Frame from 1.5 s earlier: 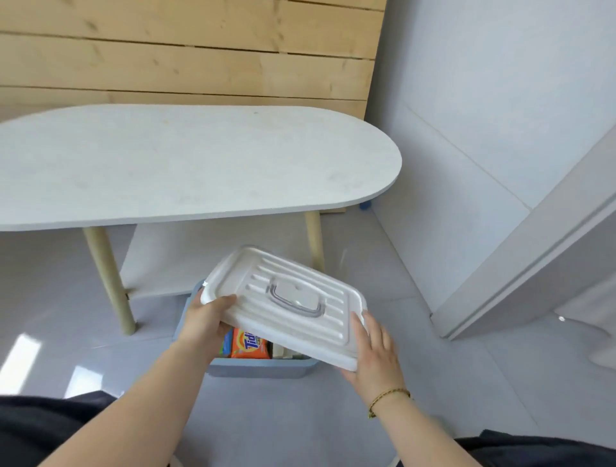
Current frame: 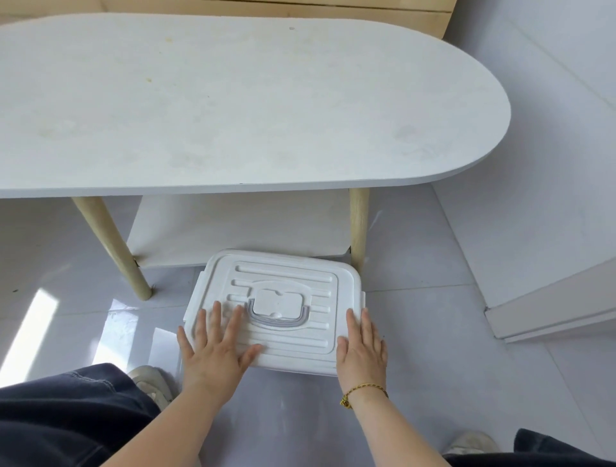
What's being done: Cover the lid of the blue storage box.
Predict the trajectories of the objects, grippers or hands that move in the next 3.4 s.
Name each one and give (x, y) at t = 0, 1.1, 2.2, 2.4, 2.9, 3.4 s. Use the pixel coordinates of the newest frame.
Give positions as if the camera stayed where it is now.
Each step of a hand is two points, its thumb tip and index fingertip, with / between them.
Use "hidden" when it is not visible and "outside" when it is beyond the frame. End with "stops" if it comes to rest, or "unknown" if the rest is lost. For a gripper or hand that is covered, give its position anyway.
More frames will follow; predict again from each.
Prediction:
left hand: (263, 341)/(235, 298) (330, 354)/(313, 298) (221, 290)/(199, 291) (221, 291)/(200, 291) (205, 283)/(203, 285) (203, 292)/(196, 284)
right hand: (342, 332)/(350, 302) (352, 306)/(367, 303) (262, 324)/(271, 311) (262, 325)/(272, 310) (261, 331)/(271, 313) (351, 312)/(376, 293)

